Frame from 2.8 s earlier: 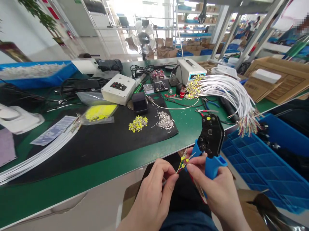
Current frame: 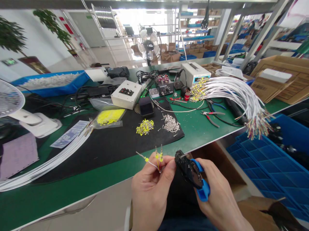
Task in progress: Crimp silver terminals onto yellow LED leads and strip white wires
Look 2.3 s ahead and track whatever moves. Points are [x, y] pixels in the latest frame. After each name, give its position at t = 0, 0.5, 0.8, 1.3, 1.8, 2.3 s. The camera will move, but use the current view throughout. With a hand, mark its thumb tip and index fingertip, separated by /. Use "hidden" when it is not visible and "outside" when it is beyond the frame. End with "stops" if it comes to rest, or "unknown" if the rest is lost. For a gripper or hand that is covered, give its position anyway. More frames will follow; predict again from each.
blue-handled crimping tool: [194, 176] [194, 178] [195, 177] [198, 177] [196, 179] [200, 123]
white cable with yellow terminals: [160, 170] [159, 171] [161, 173] [172, 176] [166, 173] [158, 187]
yellow-collared terminal: hidden hidden hidden [189, 164] [183, 158] [163, 145]
left hand: [172, 163]/[174, 164] [175, 163]/[176, 164] [175, 166]/[178, 169] [185, 171]/[189, 172] [181, 167]/[181, 173] [158, 149]/[163, 148]
right hand: [201, 184]/[193, 164] [196, 183]/[190, 165] [194, 183]/[190, 168] [188, 177]/[187, 174] [189, 187]/[185, 167] [198, 129]/[208, 121]

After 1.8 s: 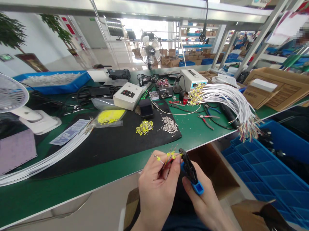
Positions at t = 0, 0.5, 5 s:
blue-handled crimping tool: [192, 173] [196, 126] [188, 131]
white cable with yellow terminals: [165, 166] [158, 177] hidden
yellow-collared terminal: [181, 155] [163, 142] hidden
left hand: [178, 161]/[179, 166] [159, 145]/[163, 145] [100, 152]/[103, 153]
right hand: [185, 181]/[182, 163] [194, 130]/[203, 123] unknown

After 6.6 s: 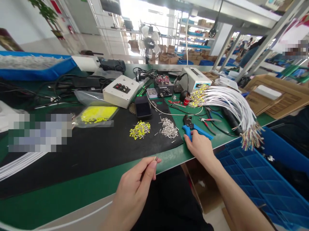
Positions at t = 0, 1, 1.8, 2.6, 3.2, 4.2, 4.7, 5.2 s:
white cable with stripped ends: [99, 210] [148, 192] [177, 190] [178, 191] [179, 191] [169, 192] hidden hidden
red-handled wire cutters: [209, 123] [245, 139] [235, 189] [235, 193] [236, 195] [232, 180] [214, 128] hidden
left hand: [156, 165]/[159, 165] [191, 164]/[193, 168] [222, 178]/[223, 189] [225, 183]/[228, 190] [227, 184]/[227, 196] [214, 176]/[217, 184] unknown
right hand: [186, 135]/[193, 136] [250, 134]/[241, 136] [236, 192]/[235, 200] [235, 195]/[233, 196] [234, 197]/[233, 198] [228, 181]/[227, 174] [210, 130]/[212, 125] [194, 137]/[202, 124]

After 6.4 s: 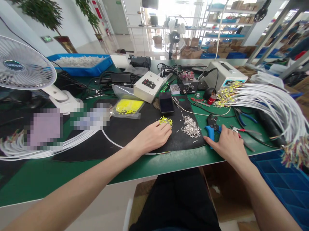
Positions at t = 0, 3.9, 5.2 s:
blue-handled crimping tool: [213, 128] [224, 215] [211, 156]
white cable with stripped ends: [121, 147] [121, 147] [131, 167]
yellow-collared terminal: hidden [210, 177] [205, 127]
left hand: [168, 133]/[168, 133] [198, 176]/[197, 171] [186, 180]/[194, 175]
right hand: [206, 135]/[222, 126] outside/[206, 220] [194, 177]/[193, 174]

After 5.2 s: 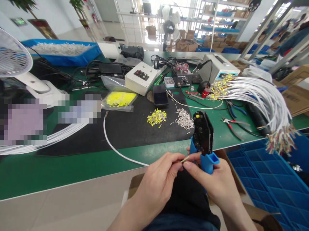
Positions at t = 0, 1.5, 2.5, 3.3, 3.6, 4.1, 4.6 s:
blue-handled crimping tool: [203, 144] [192, 156] [178, 154] [175, 155] [176, 155] [176, 156] [178, 156]
white cable with stripped ends: [123, 157] [108, 148] [110, 143] [109, 140] stops
yellow-collared terminal: [197, 116] [182, 131] [168, 135] hidden hidden hidden hidden
left hand: [178, 166]/[187, 162] [168, 139]/[171, 137] [162, 139]/[163, 139] [159, 143]/[160, 145] [157, 145]/[157, 147] [158, 144]/[158, 146] [161, 145]/[164, 144]
right hand: [186, 162]/[186, 161] [183, 168]/[185, 166] [178, 162]/[177, 141] [178, 164]/[176, 146] [178, 162]/[176, 146] stops

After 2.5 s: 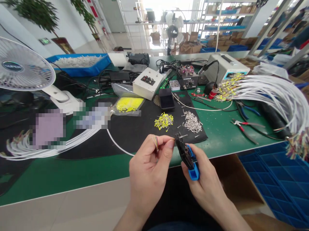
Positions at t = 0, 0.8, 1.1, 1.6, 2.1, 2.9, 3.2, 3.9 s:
blue-handled crimping tool: [187, 159] [184, 160] [185, 160] [185, 161] [188, 161] [191, 141] [195, 151] [232, 173]
white cable with stripped ends: [122, 150] [122, 146] [122, 146] [121, 145] [123, 147] [111, 159] [103, 162] [132, 152]
yellow-collared terminal: [177, 139] hidden hidden hidden hidden [184, 127] [185, 131] [191, 145]
left hand: [171, 144]/[172, 144] [168, 148]/[169, 150] [166, 151]/[166, 152] [167, 150]/[168, 152] [170, 151]/[173, 150] [182, 133]/[184, 133] [182, 138]/[183, 139] [179, 142]/[179, 139]
right hand: [188, 167]/[186, 145] [188, 169]/[184, 150] [187, 167]/[184, 151] [189, 168]/[185, 152] [188, 167]/[185, 153] [184, 146]/[188, 151] [187, 158]/[185, 153] [221, 172]/[211, 172]

